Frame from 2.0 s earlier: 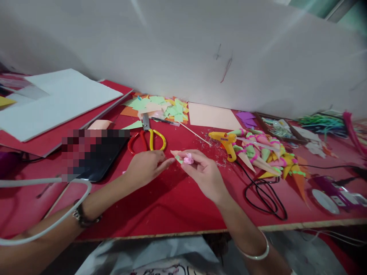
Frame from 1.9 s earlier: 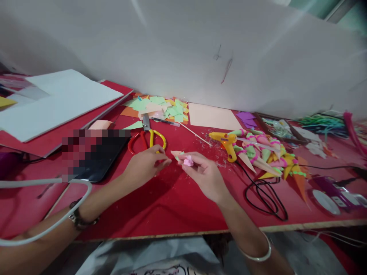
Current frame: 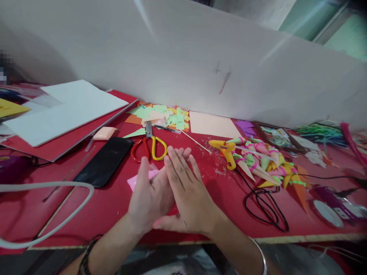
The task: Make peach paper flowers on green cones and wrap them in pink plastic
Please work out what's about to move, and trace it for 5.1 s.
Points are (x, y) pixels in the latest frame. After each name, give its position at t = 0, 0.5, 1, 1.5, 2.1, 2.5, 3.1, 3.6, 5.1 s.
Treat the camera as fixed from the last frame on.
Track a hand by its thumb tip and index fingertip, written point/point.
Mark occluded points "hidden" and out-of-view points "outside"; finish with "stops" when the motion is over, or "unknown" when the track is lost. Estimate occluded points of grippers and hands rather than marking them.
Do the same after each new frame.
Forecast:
green and peach paper cone: (181, 167) (181, 167) (181, 167) (181, 167) (181, 167) (181, 167) (181, 167) (181, 167) (187, 155)
pink clay ball: hidden hidden hidden hidden (169, 176) (181, 180) (181, 179) (189, 160) (196, 153)
left hand: (149, 160)/(182, 150) (135, 154)/(176, 146) (141, 155)/(178, 151) (140, 157)/(175, 154) (135, 154)/(172, 149) (181, 180)/(186, 177) (178, 177)/(183, 171) unknown

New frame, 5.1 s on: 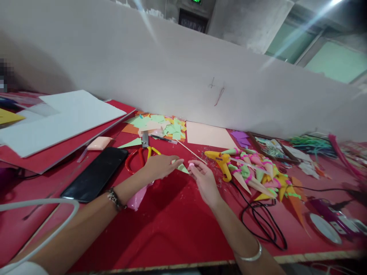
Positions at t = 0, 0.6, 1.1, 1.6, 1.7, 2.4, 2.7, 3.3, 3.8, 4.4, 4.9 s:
green and peach paper cone: (182, 168) (175, 169) (172, 169) (171, 168) (171, 168) (170, 168) (171, 169) (151, 151) (150, 169) (144, 167) (155, 172)
pink clay ball: (192, 165) (191, 168) (190, 166) (187, 167) (187, 168) (186, 169) (186, 171) (153, 139) (159, 142) (148, 142) (167, 154)
pink plastic bag: (137, 199) (137, 199) (137, 199) (137, 199) (137, 199) (137, 199) (137, 199) (137, 199) (137, 199) (141, 202) (145, 202)
left hand: (182, 160)/(177, 159) (174, 174)/(175, 168) (174, 178)/(177, 168) (173, 179)/(176, 170) (174, 179)/(177, 170) (174, 179)/(178, 172) (175, 180)/(180, 172) (154, 154)/(157, 164) (157, 157)/(158, 170) (162, 163)/(156, 168) (168, 173)/(162, 178)
right hand: (192, 165)/(190, 162) (190, 169)/(190, 165) (191, 166)/(190, 162) (188, 168)/(188, 165) (188, 169)/(187, 165) (189, 168)/(187, 163) (187, 169)/(186, 169) (190, 168)/(188, 169) (175, 184)/(169, 178) (163, 179)/(162, 177) (169, 174)/(166, 172)

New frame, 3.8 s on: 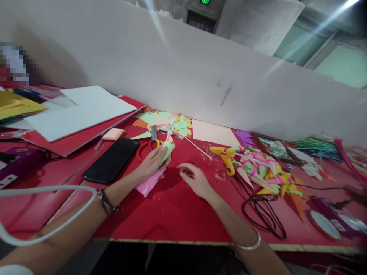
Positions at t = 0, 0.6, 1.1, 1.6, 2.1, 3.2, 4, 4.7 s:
green and peach paper cone: (167, 150) (161, 148) (167, 156) (166, 153) (165, 149) (168, 161) (171, 164) (171, 164)
pink clay ball: (170, 133) (160, 133) (175, 145) (170, 139) (171, 135) (164, 143) (173, 148) (174, 148)
pink plastic bag: (150, 183) (154, 183) (158, 182) (161, 181) (172, 169) (176, 172) hidden hidden
left hand: (167, 147)/(167, 159) (171, 152)/(165, 157) (176, 162)/(169, 167) (176, 159)/(175, 163) (172, 154)/(171, 156) (179, 163)/(175, 166) (181, 172)/(179, 170) (179, 172)/(177, 172)
right hand: (181, 173)/(176, 168) (170, 169)/(170, 167) (177, 164)/(174, 162) (184, 155)/(182, 155) (184, 156)/(186, 154) (188, 153)/(188, 154) (178, 161)/(176, 159) (178, 160)/(178, 159)

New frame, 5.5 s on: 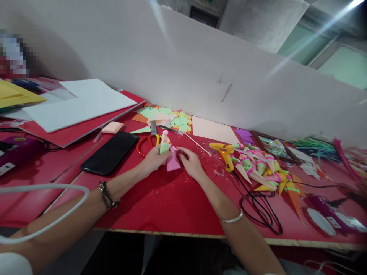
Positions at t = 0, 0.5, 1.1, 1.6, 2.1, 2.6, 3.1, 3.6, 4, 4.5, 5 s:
green and peach paper cone: (165, 147) (168, 152) (171, 153) (172, 155) (174, 157) (170, 153) (162, 147) (168, 154) (171, 157) stops
pink clay ball: (165, 133) (174, 140) (178, 143) (182, 148) (185, 151) (175, 142) (161, 130) (170, 137) (173, 141) stops
pink plastic bag: (173, 160) (172, 168) (173, 168) (173, 169) (173, 170) (173, 168) (174, 167) (175, 169) (178, 171) stops
left hand: (173, 153)/(169, 155) (175, 156)/(174, 154) (176, 159)/(176, 156) (176, 161)/(178, 160) (176, 162)/(173, 165) (177, 157)/(176, 157) (173, 144)/(171, 153) (181, 158)/(175, 162) (183, 160)/(175, 165) stops
right hand: (181, 155)/(175, 148) (178, 157)/(176, 154) (180, 155)/(177, 153) (180, 156)/(177, 155) (190, 146)/(187, 145) (187, 148)/(187, 152) (186, 149)/(183, 150) (185, 150)/(183, 146) (185, 148)/(186, 147) (181, 151)/(177, 148) (179, 152)/(175, 150)

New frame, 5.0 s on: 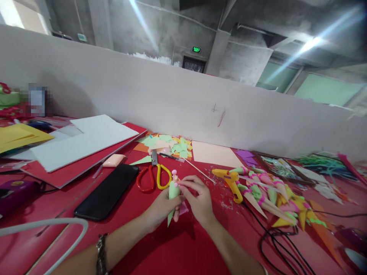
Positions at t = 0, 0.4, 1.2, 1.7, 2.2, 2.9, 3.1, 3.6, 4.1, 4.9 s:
green and peach paper cone: (173, 193) (174, 193) (171, 188) (169, 186) (167, 182) (168, 181) (168, 181) (164, 181) (172, 187) (175, 193)
pink clay ball: (174, 173) (176, 172) (172, 169) (171, 166) (169, 165) (173, 167) (172, 166) (162, 161) (175, 170) (176, 175)
pink plastic bag: (183, 209) (183, 209) (180, 208) (179, 192) (176, 190) (176, 194) (176, 193) (176, 192) (181, 189) (165, 191)
left hand: (187, 196)/(181, 199) (188, 197)/(182, 200) (185, 191)/(175, 200) (181, 188)/(178, 194) (177, 185)/(175, 188) (177, 187)/(177, 187) (178, 186)/(176, 189) (177, 182)/(171, 192) (182, 189)/(178, 195) (186, 195)/(181, 201)
right hand: (182, 185)/(177, 183) (181, 185)/(179, 185) (184, 189)/(176, 179) (185, 189)/(179, 183) (185, 187)/(182, 185) (190, 186)/(187, 186) (196, 177)/(192, 175) (188, 181)/(189, 183) (188, 181)/(187, 179) (184, 186)/(181, 184)

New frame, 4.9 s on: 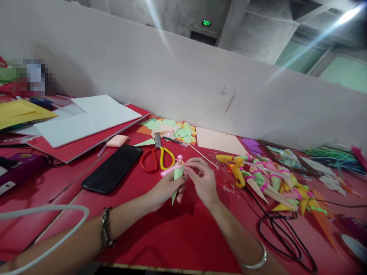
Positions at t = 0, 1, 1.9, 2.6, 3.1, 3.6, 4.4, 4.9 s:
green and peach paper cone: (178, 174) (177, 174) (163, 156) (172, 160) stops
pink clay ball: (179, 157) (181, 155) (163, 141) (182, 148) stops
pink plastic bag: (167, 172) (166, 172) (173, 174) (175, 177) (177, 178) (179, 176) stops
left hand: (189, 177)/(183, 182) (186, 181)/(186, 179) (172, 163)/(170, 162) (184, 166)/(181, 171) (183, 167)/(181, 172) (184, 167)/(182, 173) (184, 168)/(182, 170) (183, 168)/(179, 173)
right hand: (187, 167)/(184, 166) (183, 168)/(181, 166) (182, 162)/(177, 157) (184, 171)/(181, 169) (185, 169)/(181, 168) (199, 159)/(195, 159) (196, 160)/(194, 159) (193, 163)/(189, 159)

